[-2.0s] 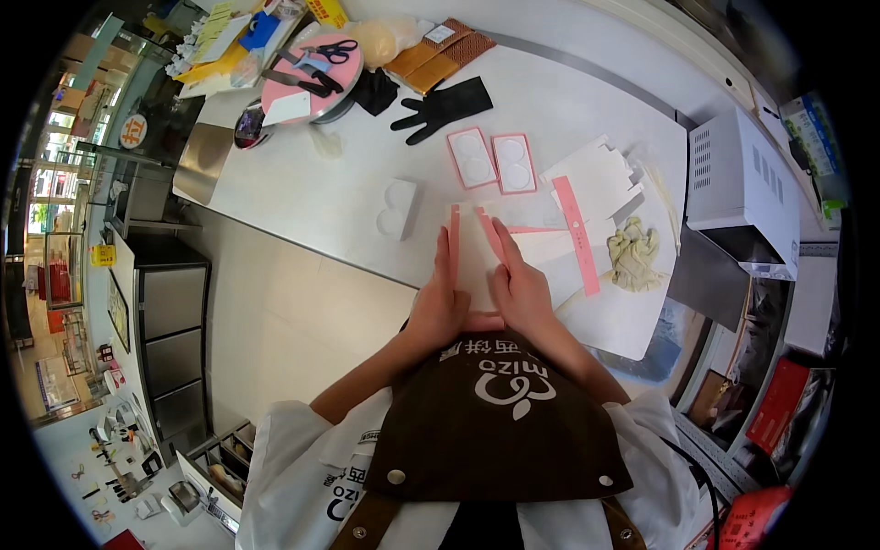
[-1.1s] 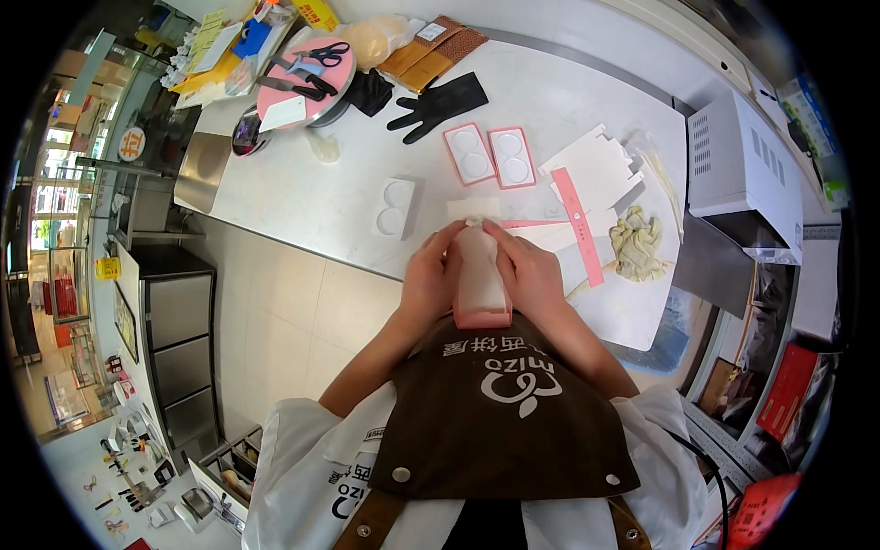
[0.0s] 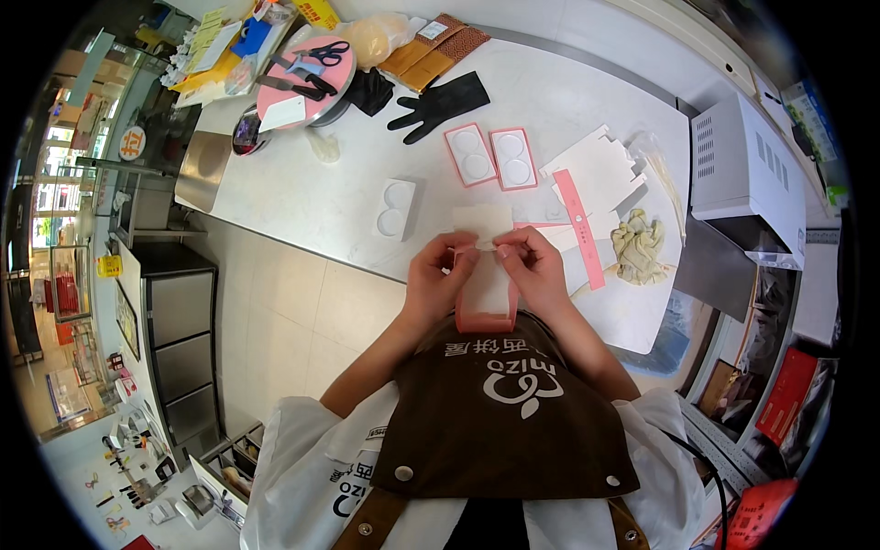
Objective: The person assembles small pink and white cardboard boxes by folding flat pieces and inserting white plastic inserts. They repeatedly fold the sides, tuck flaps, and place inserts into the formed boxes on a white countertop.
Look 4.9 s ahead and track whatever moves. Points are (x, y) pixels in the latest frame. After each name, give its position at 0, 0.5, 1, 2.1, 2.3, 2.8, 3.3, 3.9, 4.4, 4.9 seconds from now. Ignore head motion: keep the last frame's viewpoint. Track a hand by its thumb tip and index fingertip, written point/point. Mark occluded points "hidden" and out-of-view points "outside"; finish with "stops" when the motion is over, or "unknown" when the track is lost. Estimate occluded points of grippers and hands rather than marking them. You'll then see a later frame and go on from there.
pink cardboard box: (485, 285) (485, 288) (484, 286) (490, 286) (489, 281) (491, 279) (488, 278) (485, 265) (474, 258) (504, 263)
left hand: (475, 253)/(473, 242) (475, 253)/(474, 247) (472, 248)/(473, 237) (483, 252)/(490, 237) (478, 244)/(484, 233) (491, 233)/(487, 229) (483, 227)/(479, 233) (472, 219)/(462, 220) (437, 232)/(434, 234) (473, 274)/(465, 252)
right hand: (499, 248)/(499, 245) (496, 247)/(497, 246) (496, 249)/(498, 237) (493, 252)/(488, 234) (501, 241)/(493, 229) (497, 238)/(511, 240) (491, 236)/(506, 238) (494, 239)/(494, 198) (502, 288)/(494, 284) (538, 246)/(540, 247)

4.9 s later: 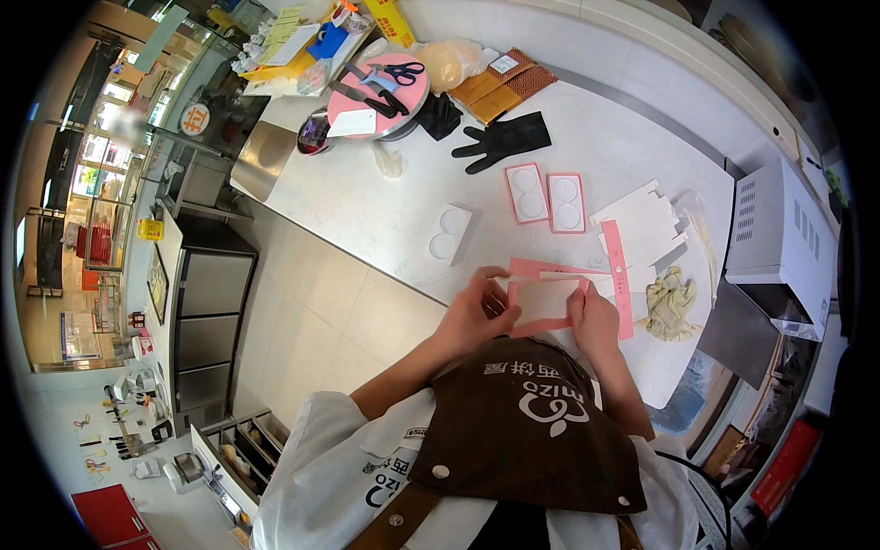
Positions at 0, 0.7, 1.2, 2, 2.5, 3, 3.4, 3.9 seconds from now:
pink cardboard box: (545, 302) (550, 295) (525, 295) (400, 213) (385, 221) (390, 224) (402, 232) (352, 215)
clear bag of colorful items: (314, 77) (314, 77) (314, 77) (314, 77) (330, 79) (309, 99) (252, 110) hidden
left hand: (516, 309)/(511, 287) (519, 287)/(515, 268) (495, 280)/(494, 270) (344, 146)/(355, 144) (321, 86)/(323, 96) (311, 117)/(316, 118) (271, 141)/(282, 140) (381, 215)/(401, 225)
right hand: (578, 291)/(579, 292) (582, 288)/(588, 279) (568, 278)/(570, 279) (485, 203)/(476, 219) (481, 223)/(471, 243) (474, 212)/(473, 229) (475, 208)/(473, 226) (437, 192)/(443, 206)

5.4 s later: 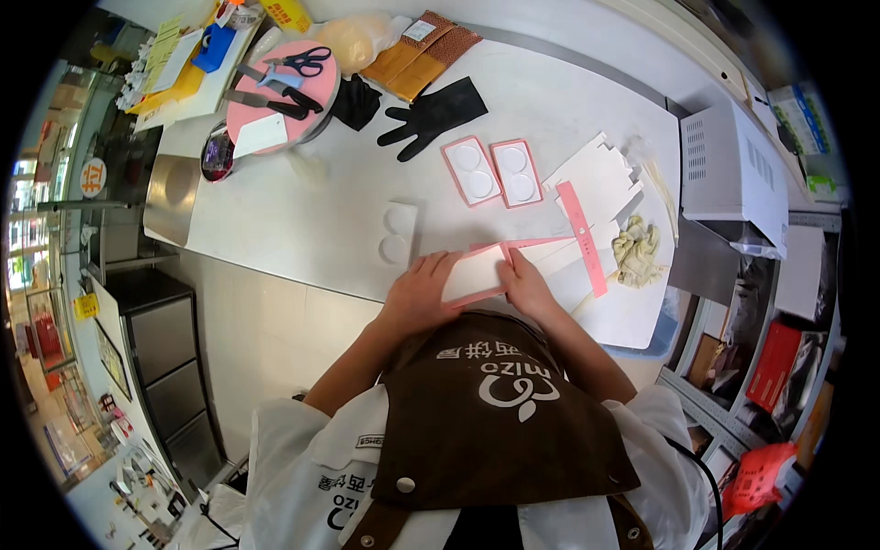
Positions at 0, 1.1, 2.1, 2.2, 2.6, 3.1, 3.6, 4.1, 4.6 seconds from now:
pink cardboard box: (474, 275) (429, 236) (429, 236) (429, 236) (429, 236) (429, 236) (436, 240) stops
stack of white plastic inserts: (397, 234) (377, 213) (460, 252) (459, 252) (384, 244) (341, 226) stops
white plastic insert: hidden hidden hidden hidden (476, 251) (456, 240) (438, 236) stops
left hand: (460, 303)/(458, 251) (382, 236)/(361, 201) (472, 279)/(458, 229) (471, 280)/(457, 231) (394, 254)/(372, 233) (462, 279)/(438, 233) (441, 270)/(417, 230) (440, 270)/(431, 236) (441, 270)/(432, 237)
right hand: (501, 259)/(499, 251) (521, 271)/(518, 261) (471, 263)/(465, 263) (471, 264)/(465, 264) (486, 239)/(479, 245) (473, 242)/(472, 231) (454, 230)/(454, 200) (449, 251)/(445, 219) (465, 258)/(450, 241)

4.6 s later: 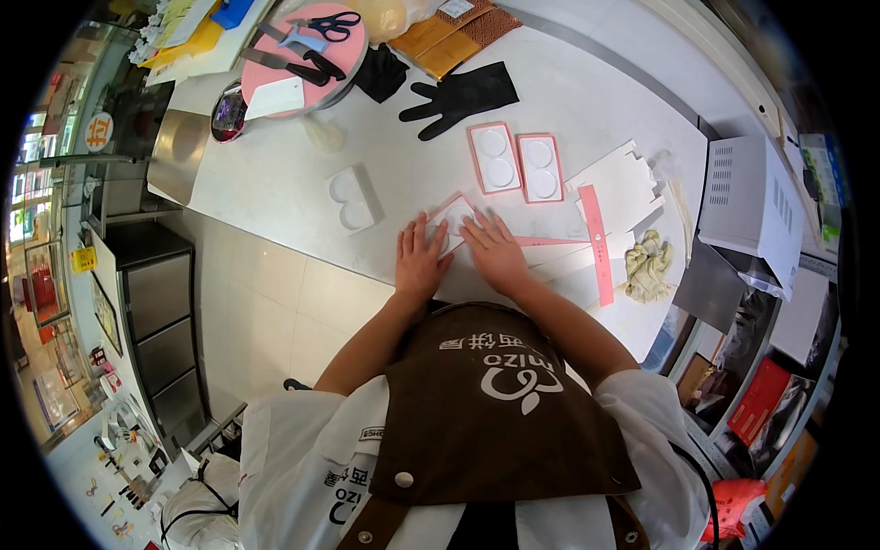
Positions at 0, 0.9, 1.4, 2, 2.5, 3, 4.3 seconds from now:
pink cardboard box: (451, 224) (452, 224) (439, 168) (438, 159) stops
pink box with white insert: (539, 168) (539, 168) (539, 168) (528, 143) (552, 149) stops
stack of white plastic inserts: (353, 199) (353, 199) (353, 199) (402, 193) (438, 224) (444, 233) (444, 233)
white plastic insert: (452, 223) (452, 224) (439, 168) (438, 159) stops
stack of flat box blanks: (616, 188) (616, 188) (616, 188) (616, 188) (616, 188) (601, 181) (561, 184)
pink printed paper strip: (598, 245) (598, 245) (598, 245) (598, 245) (598, 245) (598, 245) (545, 250)
left hand: (449, 256)/(445, 222) (447, 256)/(446, 222) (426, 190)/(389, 157) (413, 227)/(383, 184) (428, 251)/(419, 211) (466, 279)/(468, 247) (503, 229)/(495, 193)
right hand: (476, 248)/(463, 229) (469, 243)/(465, 223) (543, 238)/(547, 214) (534, 195)/(536, 168) (627, 229)/(633, 228) (617, 192)/(643, 186) (572, 187)/(564, 189)

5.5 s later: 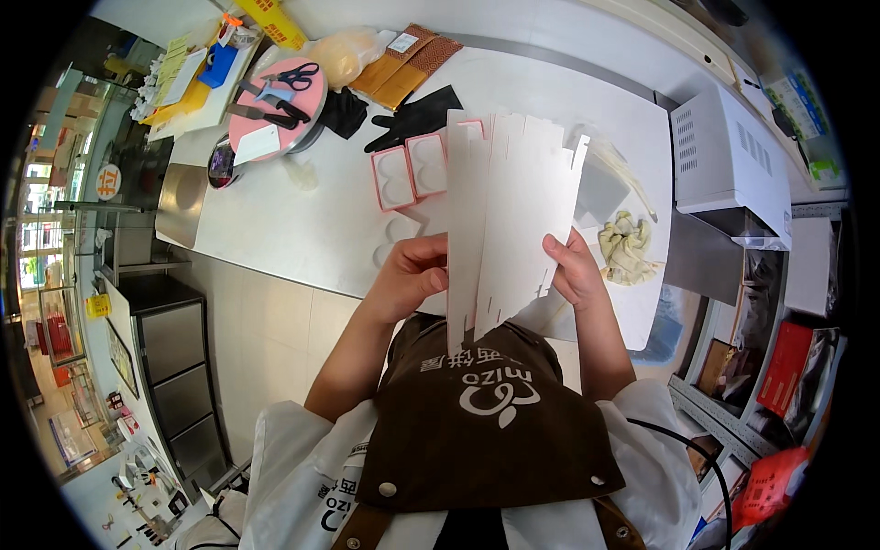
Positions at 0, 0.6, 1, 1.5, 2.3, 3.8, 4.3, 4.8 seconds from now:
stack of flat box blanks: (523, 220) (506, 223) (511, 219) (522, 249) (578, 201) (598, 224) stops
pink and white box blank: hidden hidden hidden hidden (382, 185) (469, 213) (477, 210) (475, 299)
left hand: (435, 280)/(476, 251) (424, 245)/(432, 254) (406, 248)/(414, 259) (442, 374)/(477, 293) (354, 214)/(361, 226) (426, 232)/(436, 237) (472, 257)/(455, 201) (467, 300)/(466, 277)
right hand: (546, 236)/(533, 216) (538, 241)/(527, 221) (547, 234)/(536, 209) (527, 251)/(509, 221) (589, 220)/(589, 211) (513, 229)/(516, 193) (468, 241)/(475, 219) (484, 310)/(491, 305)

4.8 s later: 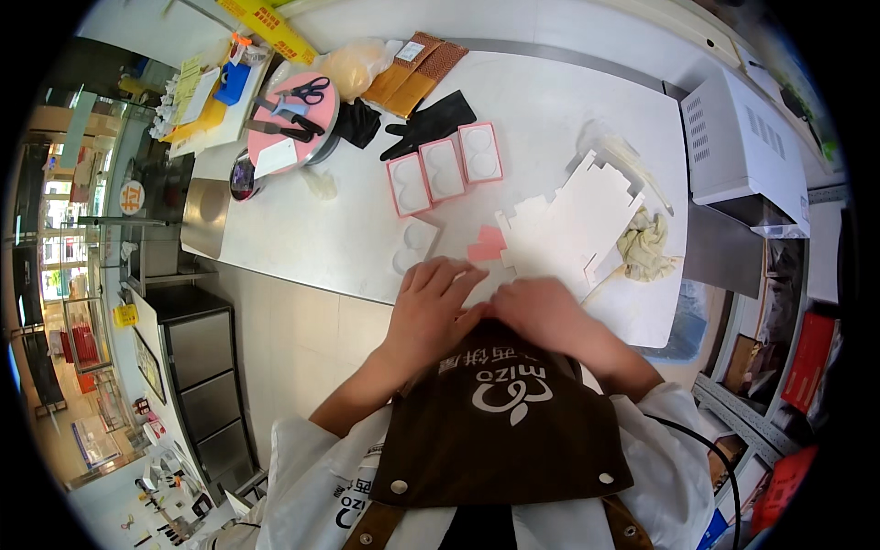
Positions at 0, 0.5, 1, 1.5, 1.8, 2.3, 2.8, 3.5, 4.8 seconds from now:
pink and white box blank: (487, 300) (485, 334) (495, 330) (473, 234) (487, 247) (474, 244) (514, 238) (505, 330) (507, 238)
left hand: (478, 301)/(476, 278) (477, 343)/(461, 353) (484, 337)/(464, 342) (497, 292)/(501, 284) (436, 251)/(440, 228) (452, 260)/(432, 219) (458, 272)/(472, 223) (479, 346)/(476, 340) (499, 305)/(495, 299)
right hand: (497, 310)/(504, 305) (495, 342)/(508, 344) (505, 303)/(510, 294) (508, 253)/(502, 243) (521, 242)/(510, 231) (503, 257)/(496, 235) (531, 235)/(512, 215) (490, 316)/(486, 306) (498, 268)/(511, 229)

